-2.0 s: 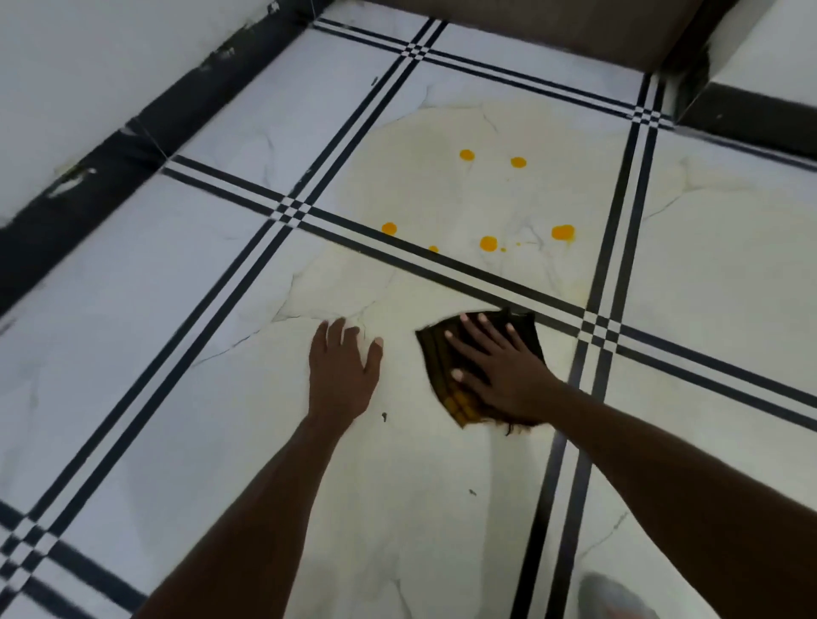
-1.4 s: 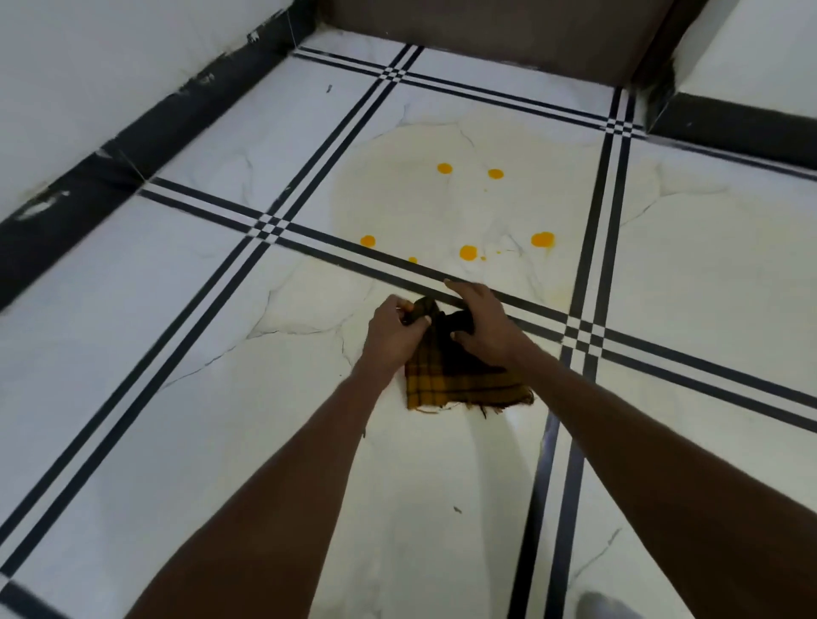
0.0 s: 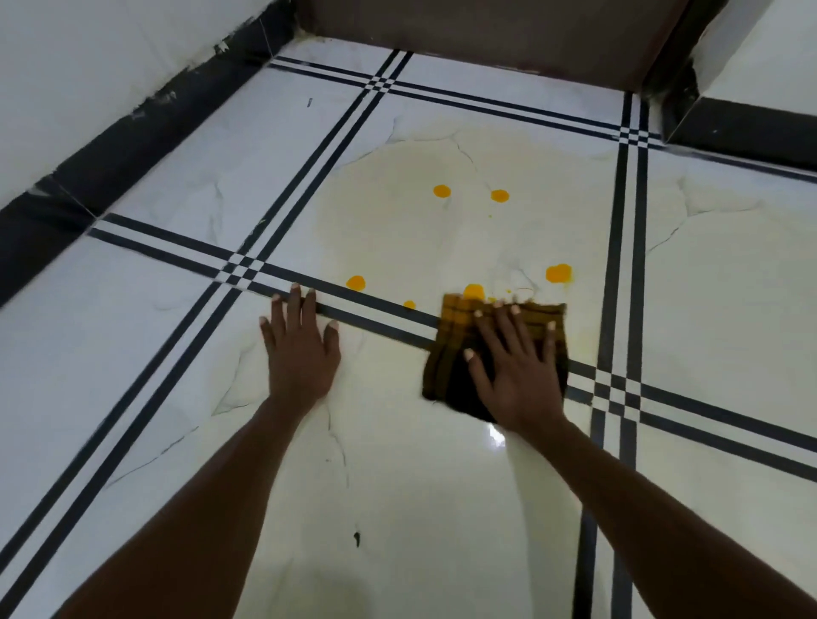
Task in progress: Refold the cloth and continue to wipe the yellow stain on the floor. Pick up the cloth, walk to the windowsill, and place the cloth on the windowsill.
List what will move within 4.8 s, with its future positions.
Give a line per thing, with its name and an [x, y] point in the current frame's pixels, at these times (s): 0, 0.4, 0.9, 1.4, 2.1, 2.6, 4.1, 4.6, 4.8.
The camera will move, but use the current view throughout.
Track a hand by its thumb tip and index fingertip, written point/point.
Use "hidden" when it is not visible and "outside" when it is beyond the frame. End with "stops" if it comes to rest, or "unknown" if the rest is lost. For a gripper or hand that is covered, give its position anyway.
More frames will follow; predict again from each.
dark yellow plaid cloth: [495, 356] [471, 251] [513, 206] [448, 206] [371, 242] [464, 215] [416, 331] [465, 298] [431, 292]
left hand: [329, 328]/[310, 301] [333, 323]/[316, 287] [333, 322]/[315, 288] [332, 321]/[314, 289] [333, 311]/[313, 288] [337, 313]/[309, 289] [406, 326]/[391, 323] [475, 251]/[465, 233] [415, 240]/[402, 220]
right hand: [473, 354]/[481, 317] [448, 246]/[457, 224] [491, 199]/[499, 181] [425, 203]/[426, 180] [345, 249]/[340, 227] [436, 212]/[446, 192] [427, 288]/[415, 283] [509, 283]/[474, 291] [501, 278]/[485, 267]

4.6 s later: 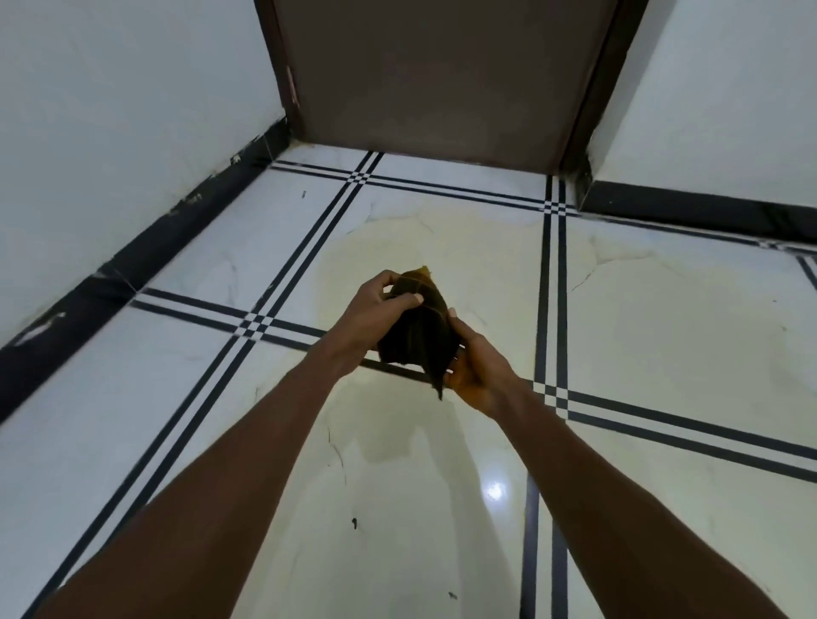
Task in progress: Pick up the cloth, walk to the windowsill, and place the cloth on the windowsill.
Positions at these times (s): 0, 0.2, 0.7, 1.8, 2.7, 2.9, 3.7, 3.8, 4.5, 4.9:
dark yellow plaid cloth: [420, 327] [396, 323] [395, 342] hidden hidden hidden hidden hidden hidden hidden
left hand: [420, 294]/[415, 284] [382, 290]/[374, 278] [394, 326]/[380, 321] unknown
right hand: [449, 315]/[429, 324] [440, 311]/[432, 306] [401, 308]/[393, 308] unknown

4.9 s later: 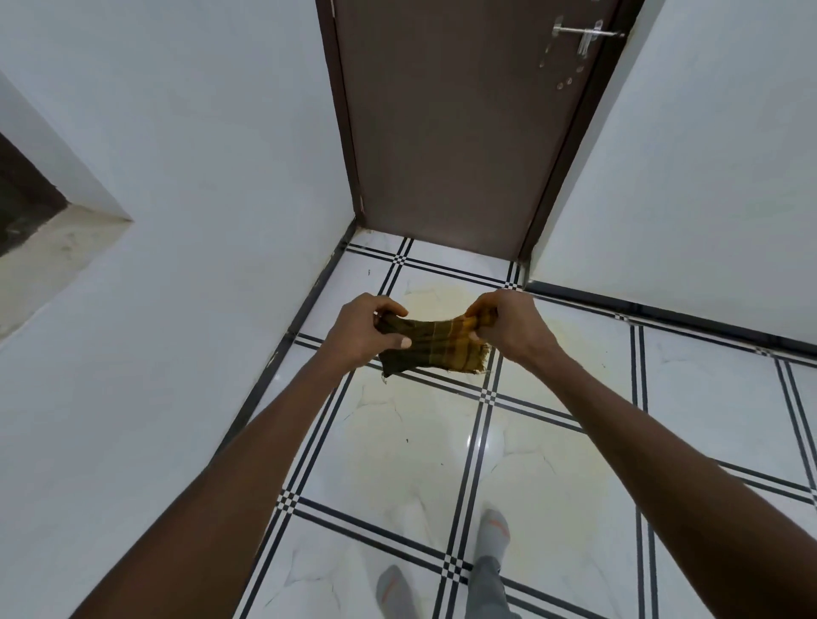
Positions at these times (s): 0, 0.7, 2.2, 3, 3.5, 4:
dark yellow plaid cloth: [433, 345] [446, 334] [429, 350] outside hidden hidden
left hand: [408, 341]/[404, 314] [395, 283]/[393, 296] [312, 351]/[342, 353] unknown
right hand: [473, 331]/[467, 316] [486, 289]/[474, 297] [430, 323]/[416, 329] outside unknown

